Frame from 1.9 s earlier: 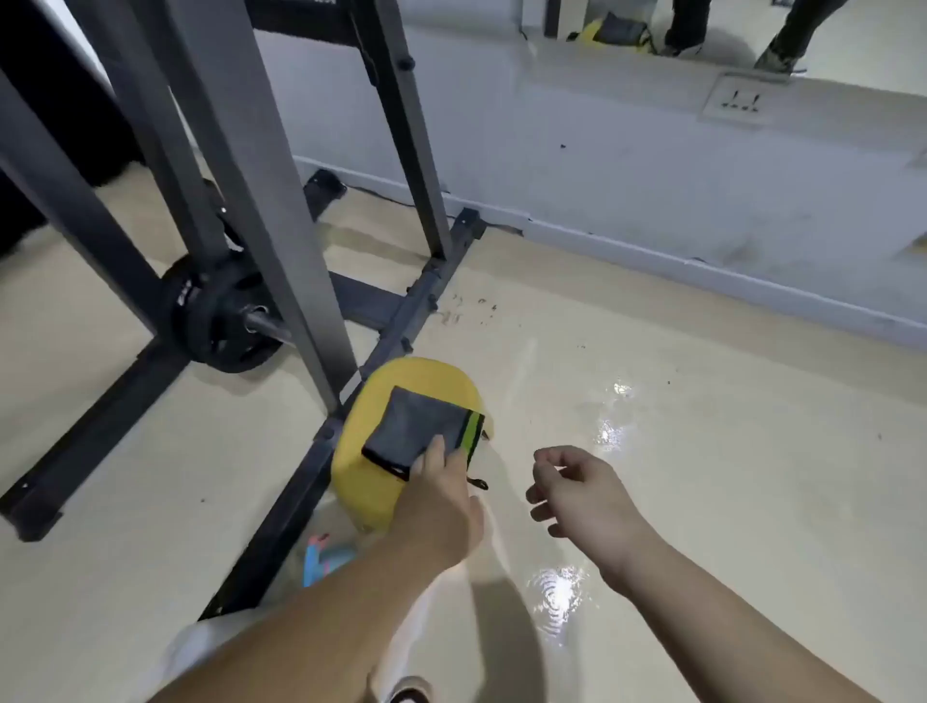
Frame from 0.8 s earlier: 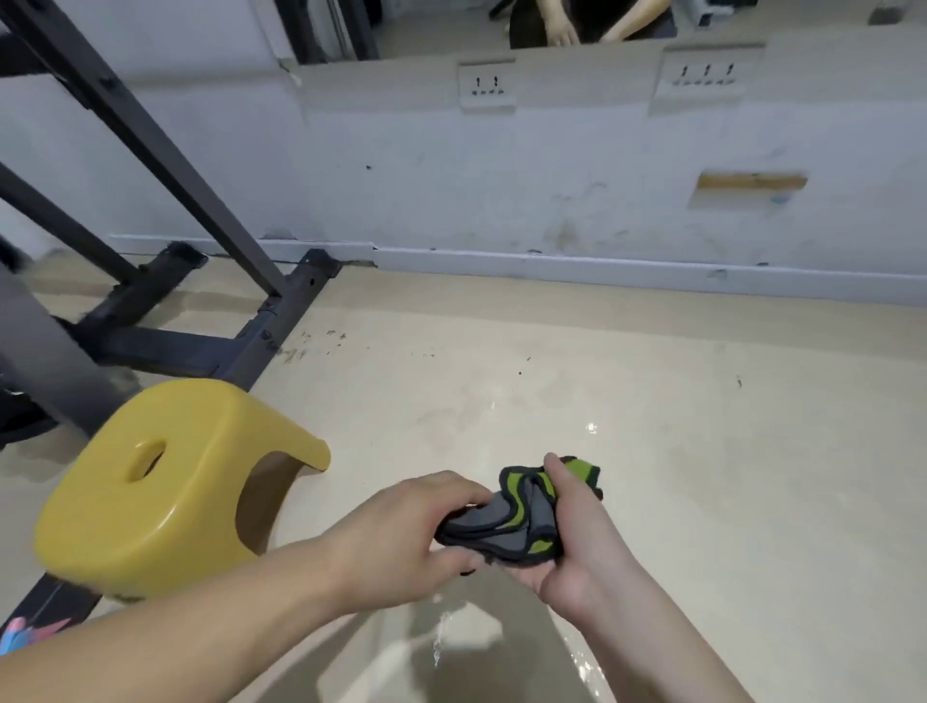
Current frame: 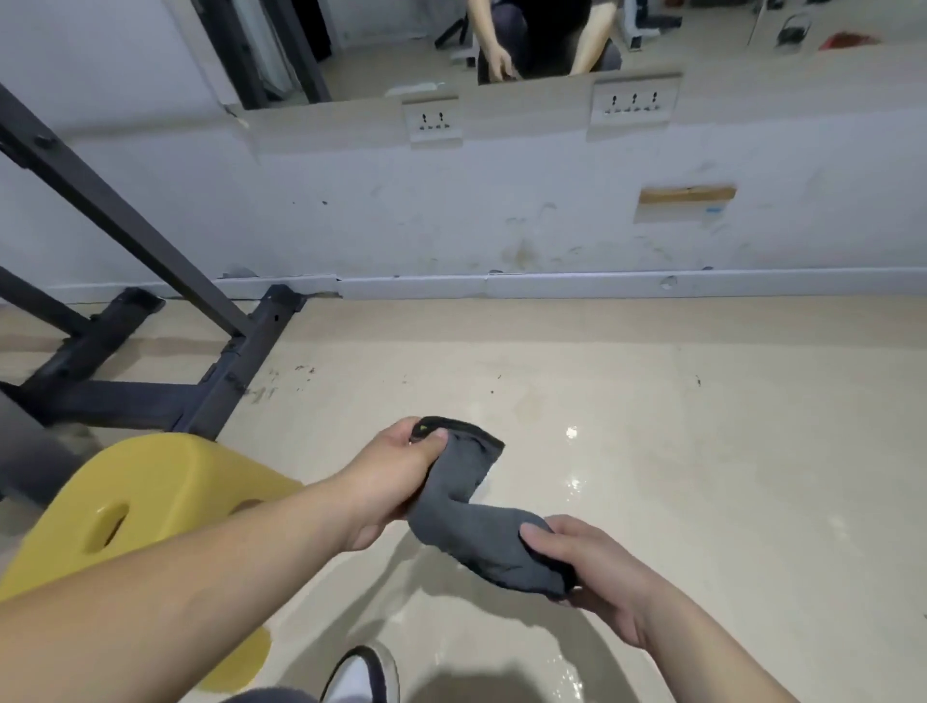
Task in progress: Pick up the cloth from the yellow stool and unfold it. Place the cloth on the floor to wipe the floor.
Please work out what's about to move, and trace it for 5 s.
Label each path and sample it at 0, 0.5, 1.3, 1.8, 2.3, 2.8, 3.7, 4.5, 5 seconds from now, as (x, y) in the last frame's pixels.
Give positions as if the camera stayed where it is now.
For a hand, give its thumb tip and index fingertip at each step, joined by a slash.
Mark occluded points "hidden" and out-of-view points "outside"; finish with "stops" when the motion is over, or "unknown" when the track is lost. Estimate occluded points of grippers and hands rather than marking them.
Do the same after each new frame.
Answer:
gray and green cloth: (471, 522) (455, 547) (393, 452) (412, 413) (456, 427) (416, 447) (494, 379) (463, 410) (390, 414)
left hand: (447, 425)/(458, 430) (453, 486)/(472, 510) (406, 465)/(416, 430) (428, 409)/(440, 388) (465, 438)/(482, 419) (435, 459)/(452, 435) (499, 391)/(517, 381) (476, 423)/(490, 405) (410, 418)/(418, 396)
right hand: (513, 538)/(519, 535) (479, 514)/(473, 525) (476, 433)/(490, 424) (492, 463)/(522, 416) (495, 464)/(521, 429) (486, 437)/(508, 392) (494, 440)/(523, 385) (497, 440)/(515, 406) (424, 428)/(443, 370)

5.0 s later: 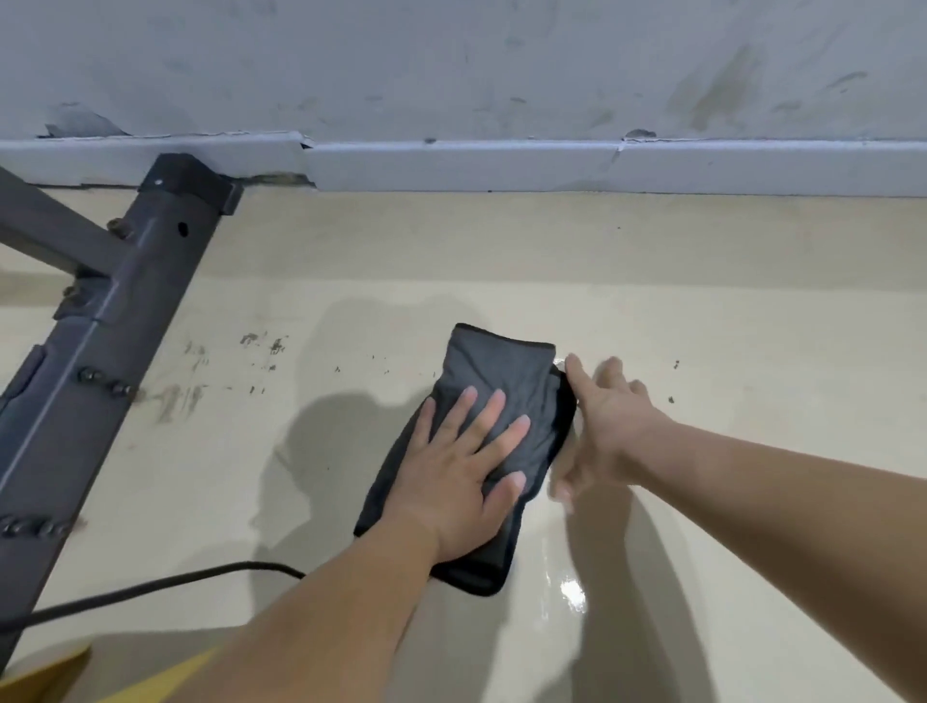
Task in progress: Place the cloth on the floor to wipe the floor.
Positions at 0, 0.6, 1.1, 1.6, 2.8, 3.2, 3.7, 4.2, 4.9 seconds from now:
gray and green cloth: (466, 457) (255, 416) (339, 412) (522, 509) outside (758, 473) (773, 334) (919, 351) (902, 543)
left hand: (516, 471)/(521, 412) (294, 387)/(248, 381) (378, 404)/(350, 363) (580, 505)/(535, 453) outside (823, 471)/(760, 417) (821, 329)/(783, 290) outside outside/(901, 481)
right hand: (554, 498)/(565, 353) (544, 441)/(569, 366) (526, 485)/(559, 357) (679, 463)/(645, 461) outside outside outside outside outside

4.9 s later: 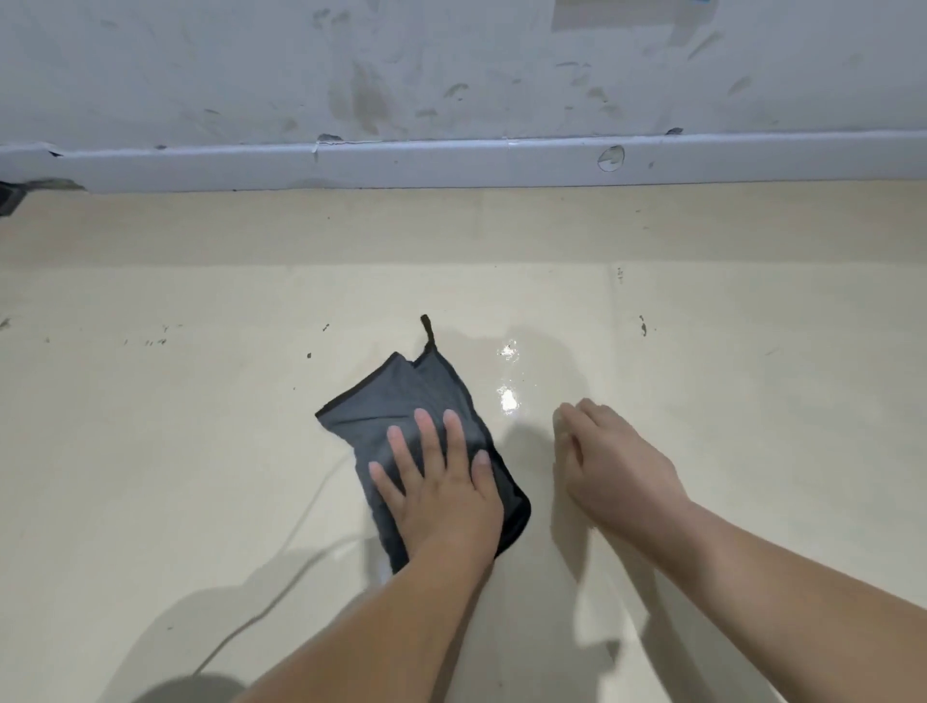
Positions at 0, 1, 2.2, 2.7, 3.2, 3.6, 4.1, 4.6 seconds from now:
gray and green cloth: (426, 457) (581, 416) (611, 414) (635, 335) (785, 344) (764, 438) (749, 283) (796, 412)
left hand: (475, 452)/(444, 410) (510, 406)/(499, 375) (533, 438)/(512, 340) (528, 443)/(512, 340) (637, 403)/(601, 297) (623, 416)/(584, 318) (608, 412)/(580, 315) (609, 406)/(586, 317)
right hand: (574, 432)/(570, 443) (517, 445)/(549, 372) (548, 473)/(574, 378) (586, 379)/(585, 294) (721, 384)/(737, 303) (731, 510)/(702, 391) (696, 302)/(716, 242) (737, 465)/(743, 365)

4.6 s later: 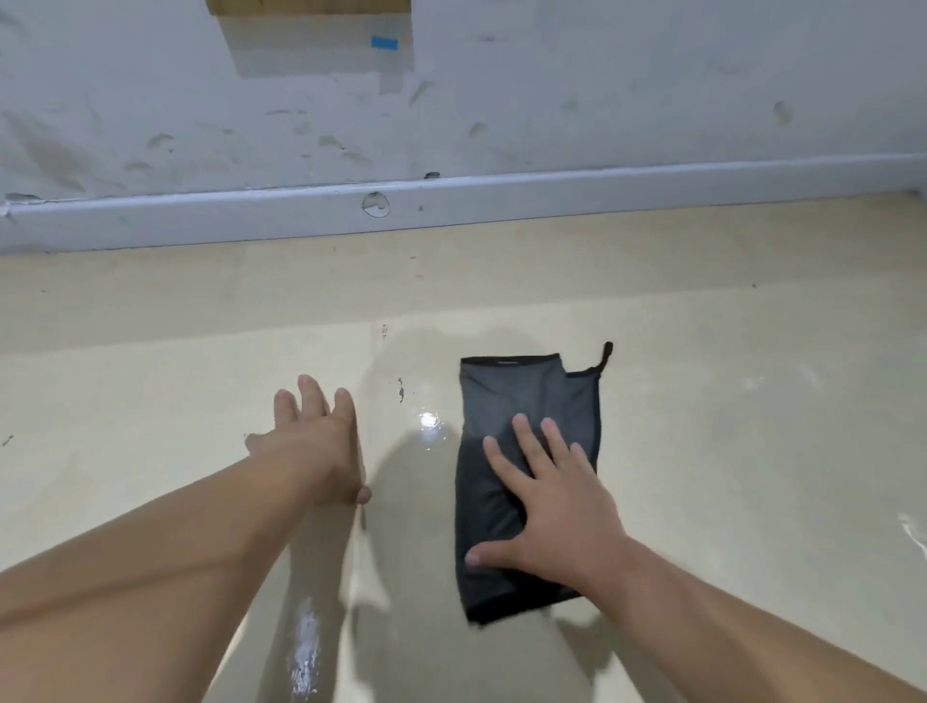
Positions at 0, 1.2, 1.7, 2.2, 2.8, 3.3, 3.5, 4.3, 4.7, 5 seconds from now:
gray and green cloth: (527, 481) (620, 343) (721, 396) (860, 503) (818, 365) (749, 455) (705, 511) (670, 610) (674, 586) (776, 464)
left hand: (359, 491)/(341, 387) (551, 512)/(540, 372) (549, 506)/(544, 367) (651, 531)/(654, 401) (673, 507)/(676, 383) (677, 512)/(660, 395) (624, 564)/(655, 475) (640, 639)/(644, 618) (670, 534)/(686, 535) (738, 503)/(742, 489)
right hand: (463, 556)/(486, 430) (579, 386)/(579, 300) (654, 400)/(696, 355) (788, 497)/(837, 443) (735, 346)/(792, 323) (671, 476)/(701, 411) (630, 539)/(656, 457) (734, 647)/(754, 547) (631, 607)/(638, 486) (744, 480)/(761, 396)

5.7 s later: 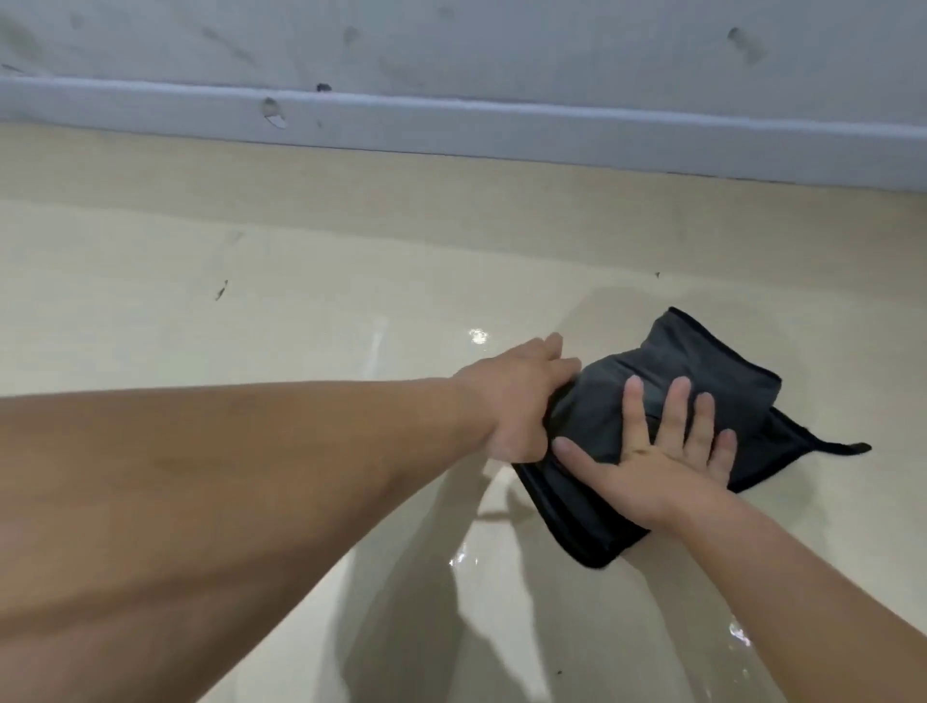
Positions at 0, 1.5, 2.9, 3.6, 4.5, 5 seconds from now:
gray and green cloth: (652, 432) (868, 396) (838, 437) outside outside outside
left hand: (524, 435)/(560, 395) (595, 507)/(658, 375) (585, 495)/(657, 376) (565, 479)/(647, 411) outside outside
right hand: (550, 437)/(629, 378) (774, 364)/(870, 353) (752, 402)/(855, 399) (486, 689)/outside outside outside

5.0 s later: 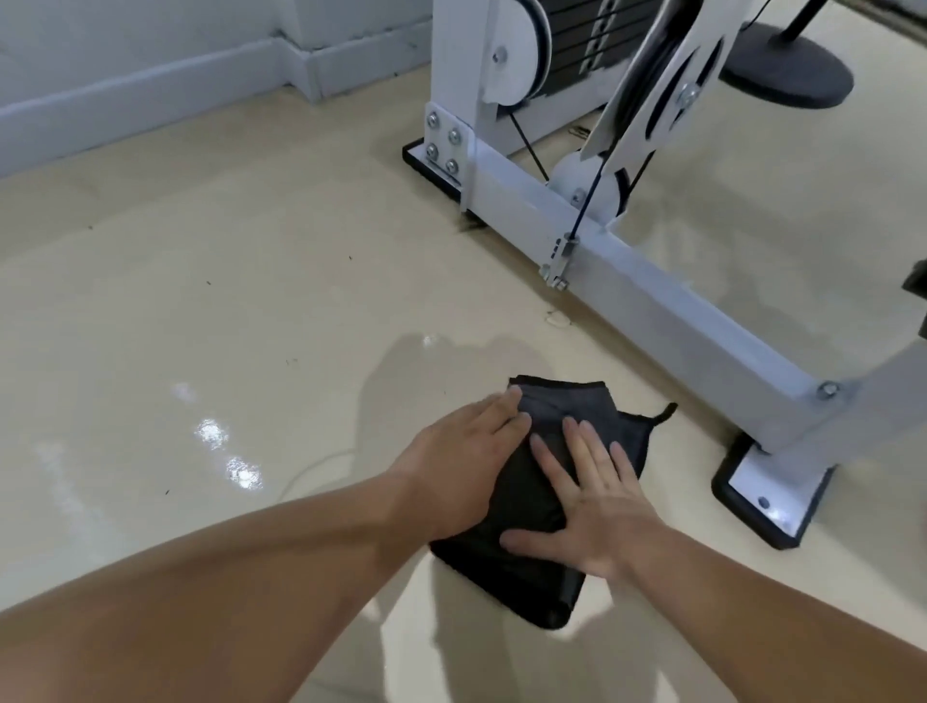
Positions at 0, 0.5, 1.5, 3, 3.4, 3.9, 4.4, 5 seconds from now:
gray and green cloth: (543, 493) (501, 428) (276, 603) outside outside outside outside outside
left hand: (494, 458)/(531, 393) (385, 438)/(407, 373) (328, 575)/(310, 497) outside outside outside outside/(335, 682) outside
right hand: (505, 535)/(537, 428) (408, 449)/(480, 382) (381, 571)/(388, 541) outside outside outside outside outside

